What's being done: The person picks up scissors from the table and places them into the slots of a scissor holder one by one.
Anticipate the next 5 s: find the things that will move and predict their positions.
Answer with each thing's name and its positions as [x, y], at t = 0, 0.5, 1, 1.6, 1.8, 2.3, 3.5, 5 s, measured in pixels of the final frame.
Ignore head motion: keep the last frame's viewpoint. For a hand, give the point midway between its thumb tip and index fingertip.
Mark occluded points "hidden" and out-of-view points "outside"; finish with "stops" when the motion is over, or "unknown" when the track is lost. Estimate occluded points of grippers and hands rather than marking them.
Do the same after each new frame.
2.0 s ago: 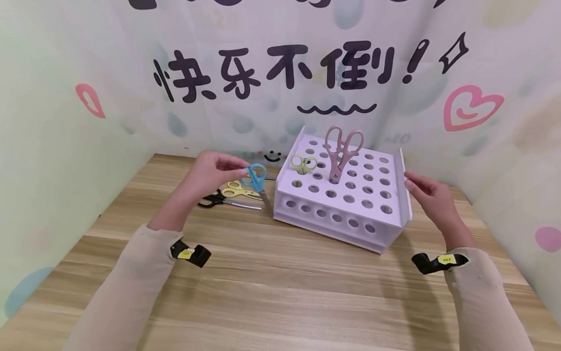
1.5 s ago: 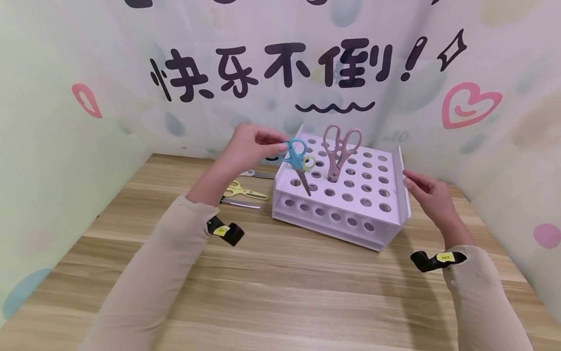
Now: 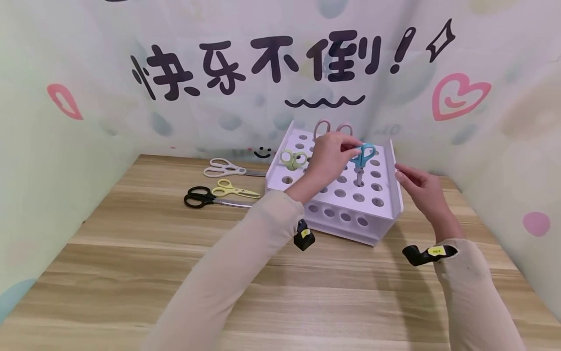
small blue scissors: [361, 161] [364, 171] [363, 174] [363, 176] [364, 176] [364, 176] [362, 175] [360, 174]
left hand: [360, 148] [363, 161] [364, 163] [363, 165] [364, 165] [364, 166] [360, 164] [291, 138]

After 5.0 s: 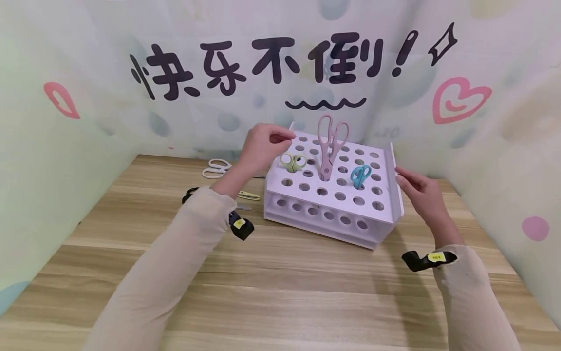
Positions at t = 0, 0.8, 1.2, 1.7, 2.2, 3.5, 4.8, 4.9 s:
left hand: [292, 140] [223, 161] [203, 176] [189, 192] [190, 199] [190, 205] [181, 188] [181, 186]

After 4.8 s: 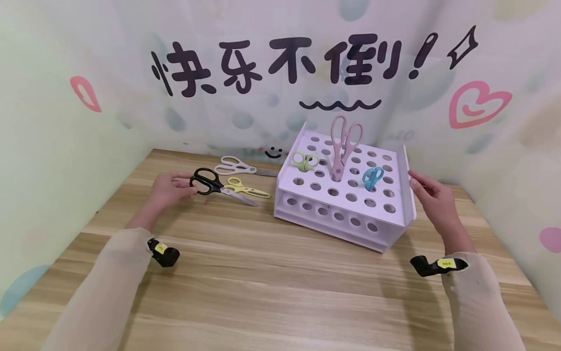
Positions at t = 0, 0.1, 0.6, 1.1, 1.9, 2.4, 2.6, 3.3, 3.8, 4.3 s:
black-handled scissors: [220, 187] [221, 186] [226, 182] [234, 178] [253, 168] [277, 140] [284, 136] [291, 148] [296, 158] [297, 161]
left hand: [195, 183] [195, 181] [202, 171] [214, 163] [236, 144] [259, 113] [266, 109] [280, 124] [288, 136] [293, 141]

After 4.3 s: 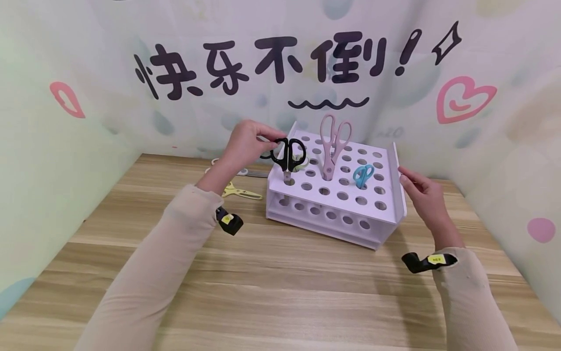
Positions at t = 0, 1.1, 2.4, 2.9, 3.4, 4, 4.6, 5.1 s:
yellow scissors: [237, 192] [237, 192] [237, 192] [237, 192] [235, 188] [234, 189] [230, 186] [227, 183]
left hand: [281, 141] [286, 153] [220, 173] [217, 187] [219, 191] [219, 193] [217, 188] [214, 181]

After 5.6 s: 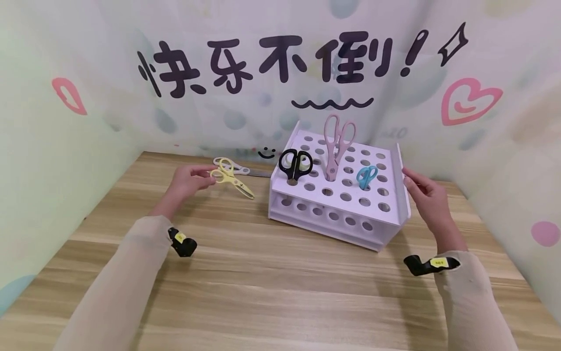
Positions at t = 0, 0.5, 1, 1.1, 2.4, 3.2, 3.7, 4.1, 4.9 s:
yellow scissors: [231, 178] [231, 165] [249, 153] [251, 151] [319, 155] [330, 177] [331, 186] stops
left hand: [216, 174] [217, 154] [237, 137] [239, 135] [312, 139] [326, 165] [329, 175] [328, 179] [322, 176]

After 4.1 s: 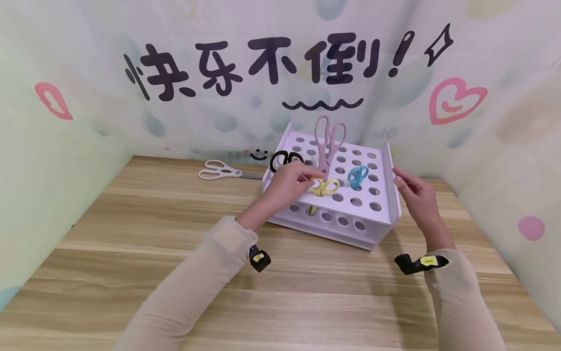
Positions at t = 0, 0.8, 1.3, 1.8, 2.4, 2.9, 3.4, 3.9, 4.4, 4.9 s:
left hand: [318, 180] [313, 177] [287, 165] [247, 156] [201, 164] [201, 172] [206, 175] [209, 174] stops

